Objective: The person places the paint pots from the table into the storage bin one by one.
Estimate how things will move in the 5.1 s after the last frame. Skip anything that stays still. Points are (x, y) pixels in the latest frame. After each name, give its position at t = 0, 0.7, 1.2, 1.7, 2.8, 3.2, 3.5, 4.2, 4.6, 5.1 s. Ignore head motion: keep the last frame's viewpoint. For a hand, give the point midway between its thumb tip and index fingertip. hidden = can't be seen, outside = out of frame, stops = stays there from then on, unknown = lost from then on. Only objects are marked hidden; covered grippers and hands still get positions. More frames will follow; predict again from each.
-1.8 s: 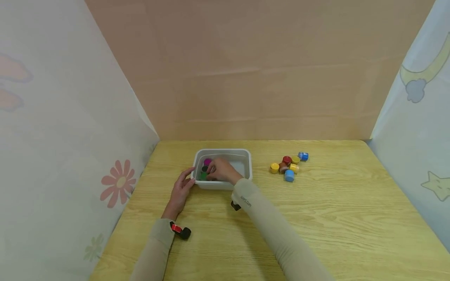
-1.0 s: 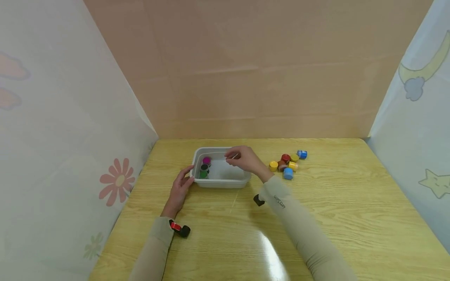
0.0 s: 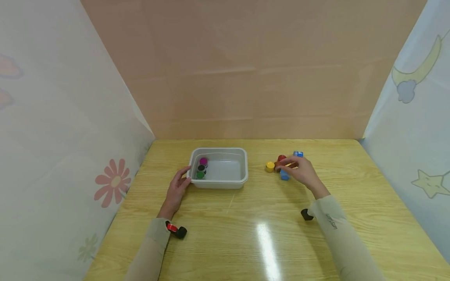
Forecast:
light blue paint pot: (285, 176) (284, 175) (283, 177) (282, 178) (282, 177) (282, 177) (279, 171) (263, 160) (250, 159) (234, 157)
right hand: (286, 167) (289, 175) (288, 177) (289, 174) (284, 176) (285, 175) (282, 171) (266, 159) (253, 157) (237, 155)

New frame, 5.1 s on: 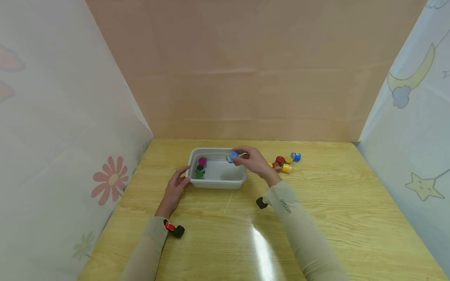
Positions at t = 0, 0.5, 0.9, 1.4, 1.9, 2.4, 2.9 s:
light blue paint pot: (233, 157) (221, 156) (215, 158) (212, 161) stops
right hand: (236, 155) (223, 154) (217, 157) (213, 160) (213, 162) (213, 161) (214, 158)

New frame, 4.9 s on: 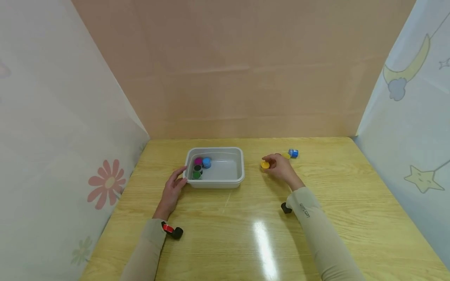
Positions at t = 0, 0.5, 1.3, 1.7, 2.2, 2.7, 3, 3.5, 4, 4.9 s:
yellow-orange paint pot: (265, 165) (264, 168) (266, 159) (266, 158) (268, 157) (268, 156) (265, 156) (262, 156) (260, 157) (246, 158)
right hand: (268, 166) (266, 170) (267, 160) (269, 157) (269, 155) (269, 154) (268, 155) (266, 154) (263, 153) (250, 156)

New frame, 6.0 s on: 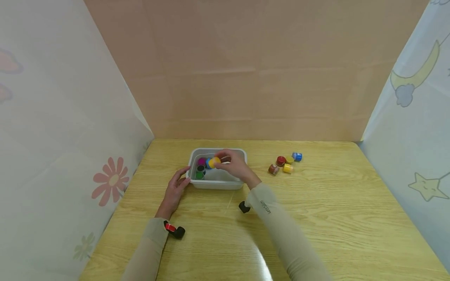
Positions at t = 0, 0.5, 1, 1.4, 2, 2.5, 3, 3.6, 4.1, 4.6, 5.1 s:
yellow-orange paint pot: (214, 162) (211, 165) (211, 168) stops
right hand: (217, 162) (212, 164) (213, 169) (213, 170) (212, 170) (212, 169) (222, 159) (262, 160) (278, 168) stops

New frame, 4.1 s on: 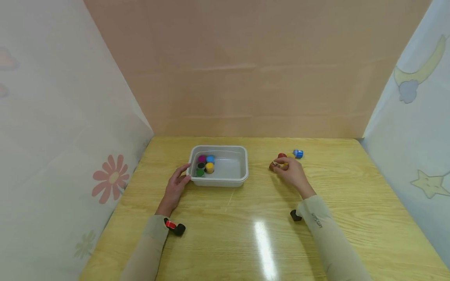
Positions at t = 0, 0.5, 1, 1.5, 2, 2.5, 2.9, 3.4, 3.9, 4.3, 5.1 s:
brown paint pot: (274, 166) (274, 166) (274, 166) (273, 167) (275, 166) (277, 160) (277, 158) (276, 157) (267, 156) (257, 155) (232, 160)
right hand: (279, 166) (279, 168) (279, 168) (279, 168) (281, 167) (284, 157) (284, 155) (283, 154) (273, 153) (262, 152) (238, 157)

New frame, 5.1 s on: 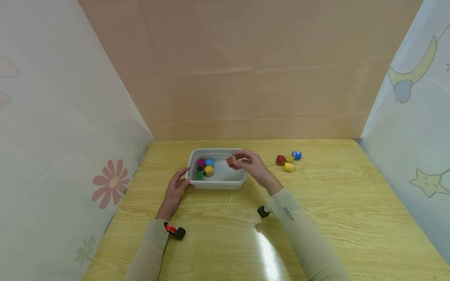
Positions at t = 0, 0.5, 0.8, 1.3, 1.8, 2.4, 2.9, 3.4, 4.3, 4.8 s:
brown paint pot: (231, 162) (221, 164) (217, 166) (211, 172) (207, 176) stops
right hand: (237, 159) (225, 161) (220, 163) (212, 170) (208, 175) (207, 180) (208, 180) (209, 180) (210, 177) (225, 167)

